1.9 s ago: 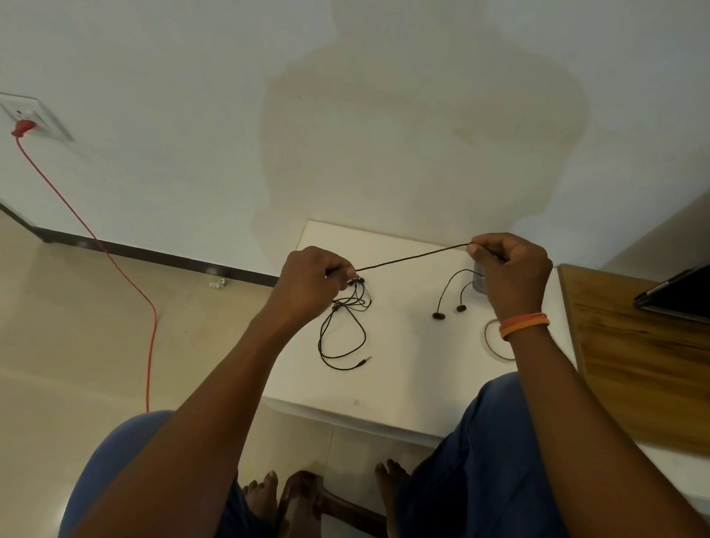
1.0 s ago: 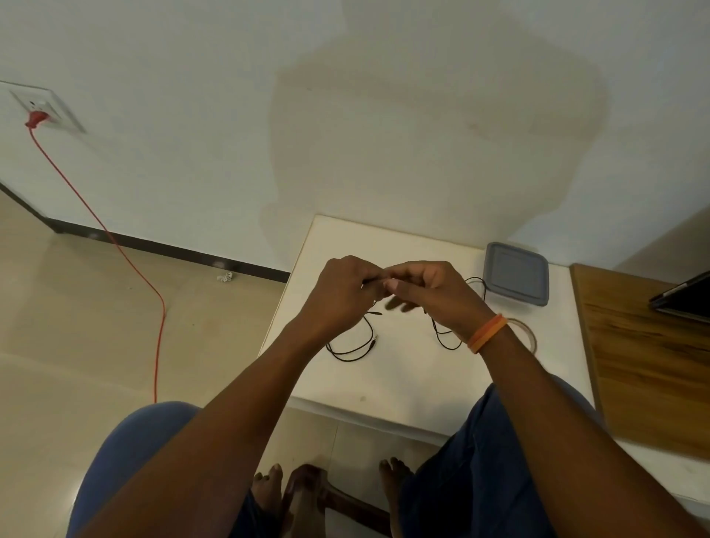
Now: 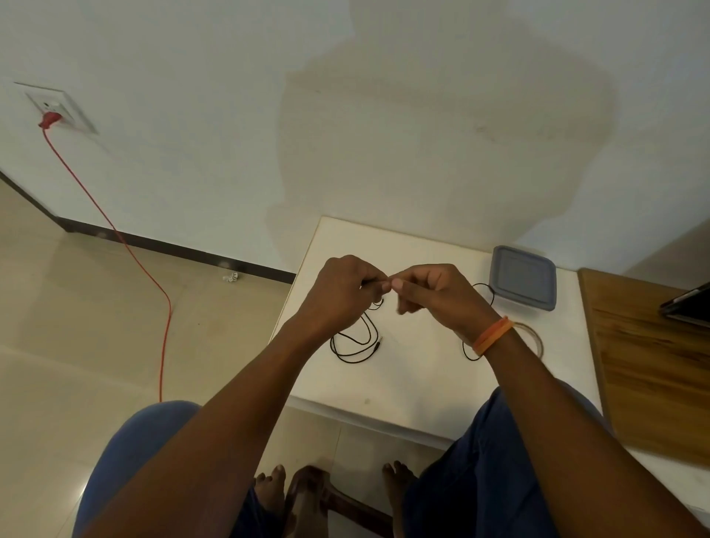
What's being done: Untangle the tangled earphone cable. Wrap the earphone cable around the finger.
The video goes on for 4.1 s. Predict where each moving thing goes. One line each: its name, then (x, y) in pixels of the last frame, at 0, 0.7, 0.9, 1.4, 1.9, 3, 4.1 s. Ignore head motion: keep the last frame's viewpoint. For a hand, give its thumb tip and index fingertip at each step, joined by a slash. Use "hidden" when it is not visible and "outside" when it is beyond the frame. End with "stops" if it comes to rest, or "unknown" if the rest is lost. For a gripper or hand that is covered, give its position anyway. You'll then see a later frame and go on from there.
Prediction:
black wired earphones: (389, 285) (414, 273) (410, 294) (406, 286) (409, 310) (392, 285) (390, 266)
left hand: (387, 282)/(388, 297) (368, 277)/(370, 290) (377, 283)/(381, 294) (378, 288)/(377, 305) (374, 282)/(376, 298) (385, 278)/(387, 290) (368, 272)/(374, 280)
right hand: (396, 283)/(388, 289) (455, 278)/(451, 282) (425, 305)/(408, 277) (433, 279)/(430, 287) (435, 284)/(425, 291) (399, 274)/(383, 281) (409, 258)/(402, 269)

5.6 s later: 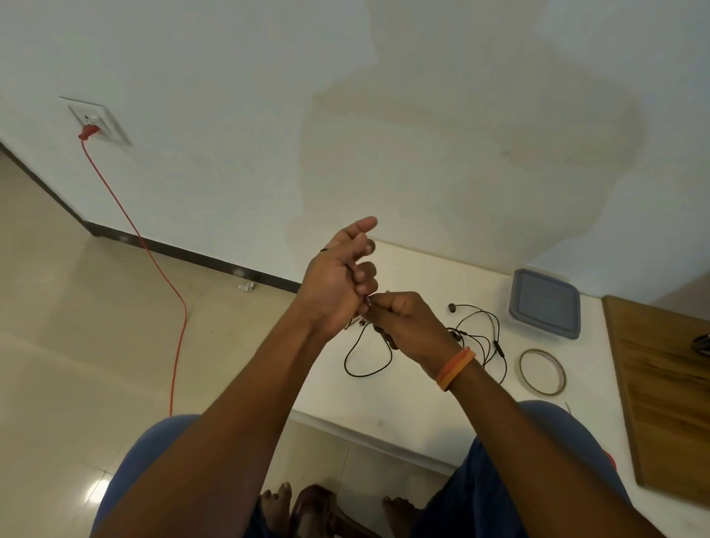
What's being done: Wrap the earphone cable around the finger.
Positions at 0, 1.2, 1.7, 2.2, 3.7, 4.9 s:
black wired earphones: (457, 334) (423, 348) (393, 302) (389, 306) (408, 299) (411, 351)
left hand: (367, 241)/(378, 225) (399, 261)/(413, 324) (434, 317)/(451, 346) (400, 266)/(405, 230) (397, 301)/(393, 317) (418, 259)/(454, 281)
right hand: (360, 302)/(354, 321) (391, 309)/(396, 311) (401, 284)/(396, 286) (379, 317)/(377, 320) (419, 291)/(415, 285) (397, 291)/(386, 299)

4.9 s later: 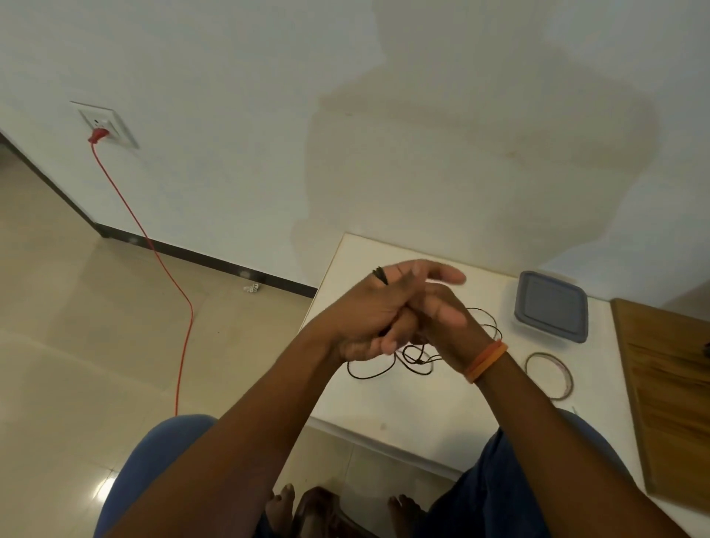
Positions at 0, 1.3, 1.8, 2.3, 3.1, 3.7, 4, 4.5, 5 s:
black wired earphones: (412, 353) (401, 295) (406, 317) (381, 355) (362, 298) (365, 278) (365, 279) (365, 283) (393, 315)
left hand: (419, 260)/(455, 283) (392, 272)/(393, 296) (434, 306)/(422, 364) (434, 296)/(461, 366) (340, 224)/(382, 231) (394, 272)/(402, 289) (392, 278)/(396, 295) (387, 275)/(391, 295) (429, 312)/(402, 341)
right hand: (398, 292)/(387, 300) (411, 293)/(406, 297) (416, 292)/(407, 296) (414, 287)/(413, 295) (380, 310)/(374, 332) (386, 323)/(388, 337) (394, 317)/(391, 311) (398, 301)/(390, 313) (410, 282)/(415, 313)

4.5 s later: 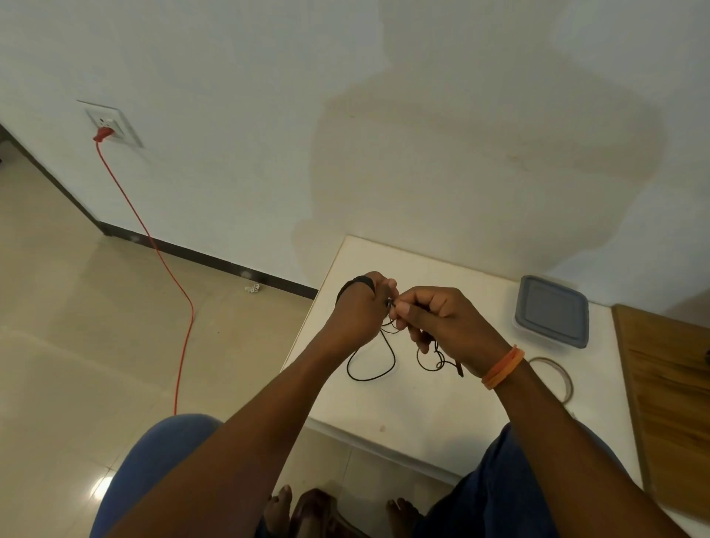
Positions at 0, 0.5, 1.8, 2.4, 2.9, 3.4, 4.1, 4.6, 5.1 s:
black wired earphones: (367, 285) (395, 318) (374, 294) (358, 272) (364, 282) (357, 294) (373, 339) (384, 306) (364, 284)
left hand: (389, 277)/(392, 298) (431, 316)/(403, 344) (388, 254)/(382, 231) (383, 271)/(393, 263) (393, 254)/(395, 303) (401, 314)/(367, 342) (427, 311)/(422, 367) (392, 234)/(457, 255) (334, 224)/(384, 224)
right hand: (399, 304)/(391, 316) (412, 285)/(417, 316) (372, 317)/(372, 333) (401, 311)/(393, 307) (388, 304)/(380, 306) (387, 316)/(374, 312) (397, 291)/(395, 289) (398, 291)/(389, 303) (368, 305)/(366, 324)

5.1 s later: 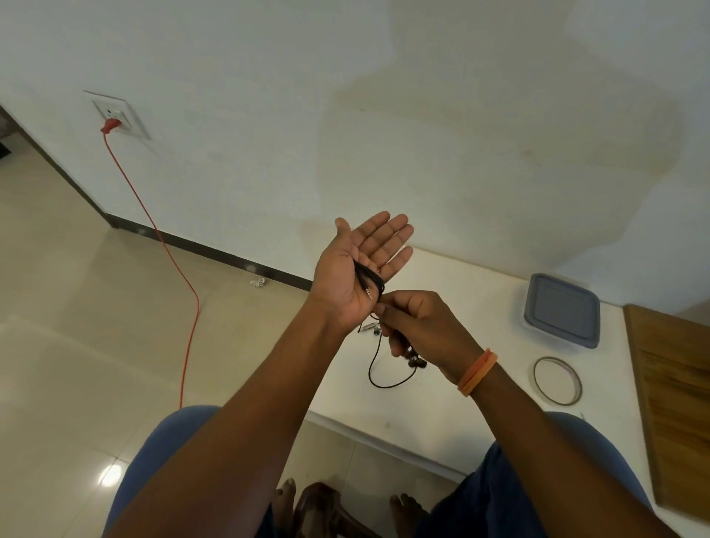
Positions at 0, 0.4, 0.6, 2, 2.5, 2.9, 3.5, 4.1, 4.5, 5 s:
black wired earphones: (372, 280) (371, 299) (379, 319) (384, 340) (390, 325) (392, 317) (406, 335) (411, 337) (409, 337) (419, 306)
left hand: (342, 219)/(393, 219) (366, 232)/(398, 250) (402, 253)/(426, 295) (407, 265)/(439, 361) (407, 255)/(446, 319) (401, 260)/(401, 333) (412, 260)/(400, 308) (392, 261)/(394, 308) (390, 264)/(395, 311) (405, 269)/(418, 305)
right hand: (375, 301)/(373, 320) (394, 313)/(383, 302) (402, 307)/(387, 314) (403, 303)/(394, 294) (422, 297)/(398, 287) (413, 299)/(397, 298) (411, 293)/(398, 292) (408, 289)/(396, 292) (409, 292)/(397, 290) (436, 270)/(425, 255)

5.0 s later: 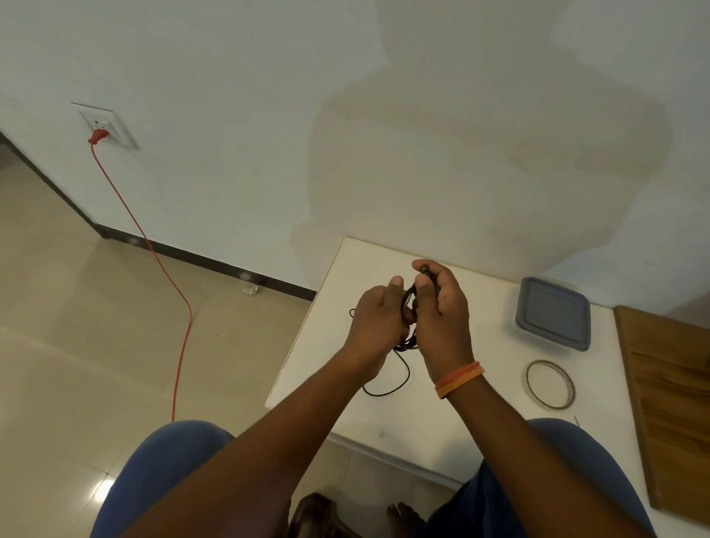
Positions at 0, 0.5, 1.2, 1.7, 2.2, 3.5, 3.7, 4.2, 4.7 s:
black wired earphones: (410, 314) (430, 304) (439, 301) (434, 300) (440, 309) (442, 317) (438, 307) (436, 304) (428, 306)
left hand: (395, 276)/(409, 312) (412, 314)/(424, 307) (432, 318)/(456, 327) (422, 315)/(441, 316) (440, 311)/(442, 336) (456, 290)/(461, 307) (449, 315)/(453, 340) (427, 318)/(419, 330) (418, 315)/(410, 334)
right hand: (427, 277)/(415, 262) (445, 271)/(432, 256) (452, 268)/(440, 251) (446, 273)/(434, 255) (452, 268)/(442, 254) (453, 251)/(429, 254) (495, 245)/(423, 251) (447, 259)/(432, 266) (458, 278)/(441, 263)

